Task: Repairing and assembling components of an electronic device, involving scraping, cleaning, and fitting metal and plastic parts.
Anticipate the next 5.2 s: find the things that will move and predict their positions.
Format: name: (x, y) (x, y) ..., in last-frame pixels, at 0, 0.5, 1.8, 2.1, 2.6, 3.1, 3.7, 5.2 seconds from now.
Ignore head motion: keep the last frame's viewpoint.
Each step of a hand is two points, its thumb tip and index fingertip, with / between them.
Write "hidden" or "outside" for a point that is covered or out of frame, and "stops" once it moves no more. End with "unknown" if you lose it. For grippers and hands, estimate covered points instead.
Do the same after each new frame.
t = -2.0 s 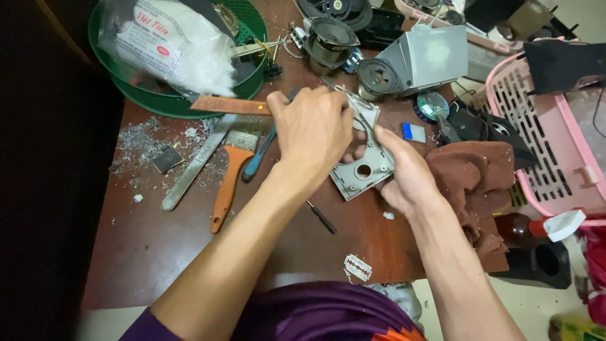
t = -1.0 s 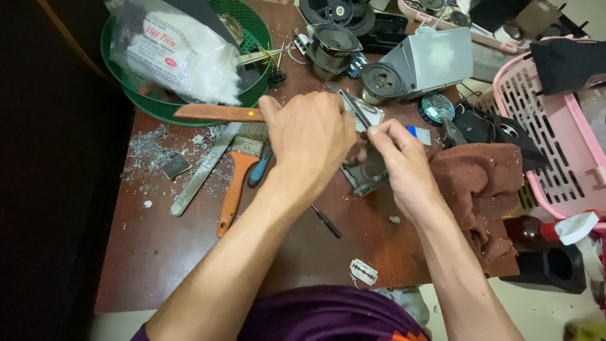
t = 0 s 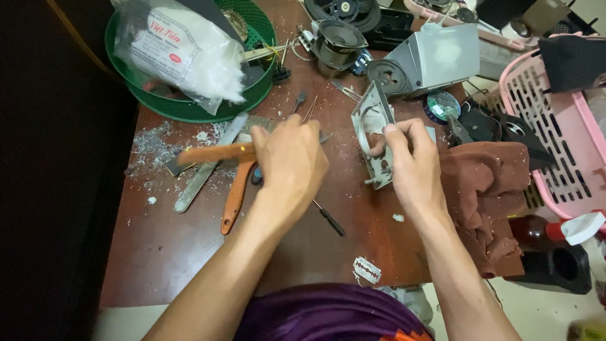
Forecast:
gray plastic speaker faceplate: (375, 133) (398, 135) (390, 137) (390, 135) (383, 135) (374, 132) (372, 132) (368, 132)
wooden-handled knife: (252, 150) (260, 171) (257, 179) stops
double-edge razor blade: (367, 270) (367, 270) (365, 258) (334, 187) (334, 180) (346, 131) hidden hidden
left hand: (309, 146)/(311, 141) (306, 156)/(316, 139) (360, 253)/(358, 223) (323, 189)/(325, 186) (321, 185)/(319, 177) (346, 138)/(351, 135) (358, 117)/(353, 126) (348, 109)/(343, 118)
right hand: (391, 127)/(386, 137) (403, 155)/(402, 145) (402, 149)/(383, 145) (404, 147)/(383, 145) (393, 150)/(377, 147) (383, 156)/(376, 140) (378, 156)/(367, 147) (373, 153)/(363, 148)

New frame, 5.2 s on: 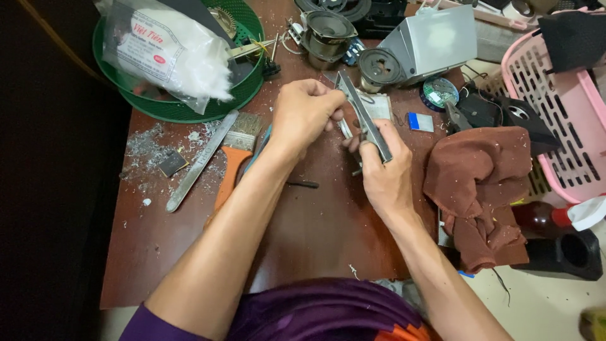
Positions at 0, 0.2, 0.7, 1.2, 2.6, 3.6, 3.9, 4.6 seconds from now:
right hand: (367, 139)/(357, 134) (361, 136)/(352, 129) (360, 128)/(353, 140) (353, 126)/(355, 141) (356, 123)/(357, 131) stops

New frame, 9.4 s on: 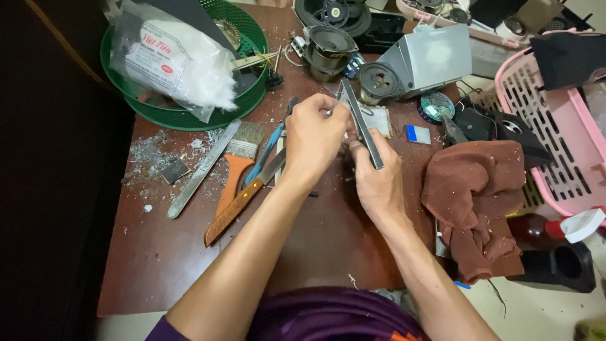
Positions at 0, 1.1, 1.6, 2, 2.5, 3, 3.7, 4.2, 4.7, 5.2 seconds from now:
gray plastic speaker faceplate: (360, 124) (373, 136) (372, 120) (351, 123) (383, 104) (373, 113) (371, 116) (374, 113) (367, 110) (368, 107)
wooden-handled knife: (256, 185) (256, 185) (256, 185) (256, 185) (256, 185) (273, 173) (257, 146) (262, 89) (274, 100) (256, 90)
double-edge razor blade: hidden (322, 122) (307, 125) (307, 125) (307, 125) (307, 125) hidden hidden hidden hidden
left hand: (345, 103)/(342, 113) (316, 123)/(316, 114) (321, 141)/(310, 150) (328, 126)/(315, 121) (311, 114)/(310, 106) (295, 160)/(286, 145) (323, 128)/(321, 120) (347, 100)/(338, 109) (358, 112)/(344, 118) (350, 90)/(326, 98)
right hand: (357, 144)/(353, 138) (390, 141)/(378, 126) (392, 141)/(395, 131) (373, 147)/(372, 133) (396, 113)/(389, 110) (384, 124)/(379, 118) (381, 127)/(377, 124) (376, 133)/(382, 129) (369, 134)/(369, 130) (368, 131)/(373, 121)

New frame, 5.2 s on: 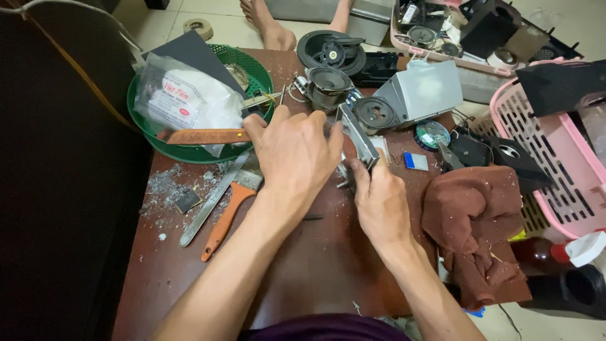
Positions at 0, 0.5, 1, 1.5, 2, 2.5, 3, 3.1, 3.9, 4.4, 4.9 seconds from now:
wooden-handled knife: (248, 135) (244, 135) (255, 137) (242, 146) (252, 138) (244, 141) (244, 146) (252, 150) (244, 140) (248, 138) (245, 128)
left hand: (338, 126)/(318, 133) (336, 128)/(319, 132) (346, 128)/(326, 134) (334, 124)/(315, 135) (344, 130)/(327, 138) (335, 128)/(318, 137) (340, 134)/(322, 141) (349, 139)/(331, 145) (336, 123)/(317, 131) (336, 124)/(318, 129) (335, 123)/(320, 127)
right hand: (358, 160)/(364, 151) (355, 163)/(360, 152) (359, 157)/(365, 153) (356, 156)/(360, 159) (357, 153)/(362, 142) (353, 156)/(361, 146) (354, 158)/(358, 156) (359, 160)/(360, 154) (356, 157)/(361, 163) (356, 158)/(362, 154) (358, 157)/(363, 159)

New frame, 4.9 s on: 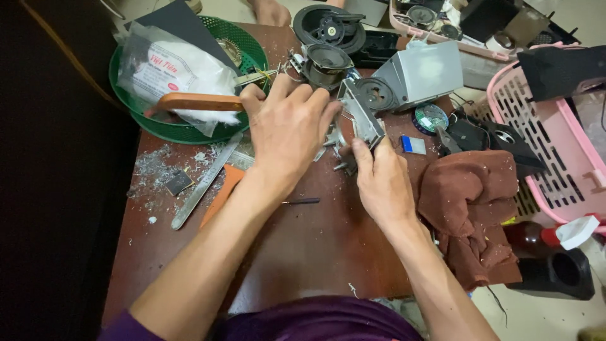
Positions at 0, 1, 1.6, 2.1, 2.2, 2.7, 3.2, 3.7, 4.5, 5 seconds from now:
gray plastic speaker faceplate: (358, 120) (358, 119) (356, 117) (351, 119) (353, 118) (351, 118) (348, 119) (349, 116) (341, 116) (339, 117)
wooden-handled knife: (242, 103) (243, 105) (240, 94) (234, 89) (236, 86) (233, 89) (230, 95) (237, 101) (224, 101) (223, 88)
left hand: (337, 102)/(321, 106) (347, 109)/(326, 110) (342, 108)/(323, 111) (332, 106)/(312, 110) (336, 109)/(316, 112) (332, 105)/(311, 111) (333, 108)/(313, 112) (342, 115)/(318, 119) (318, 96)/(303, 102) (324, 105)/(307, 103)
right hand: (359, 140)/(363, 143) (356, 140)/(353, 138) (354, 137)/(356, 130) (352, 141)/(359, 136) (355, 141)/(360, 138) (351, 141)/(359, 133) (350, 142)/(357, 137) (350, 139)/(355, 139) (343, 138)/(351, 123) (343, 140)/(348, 123)

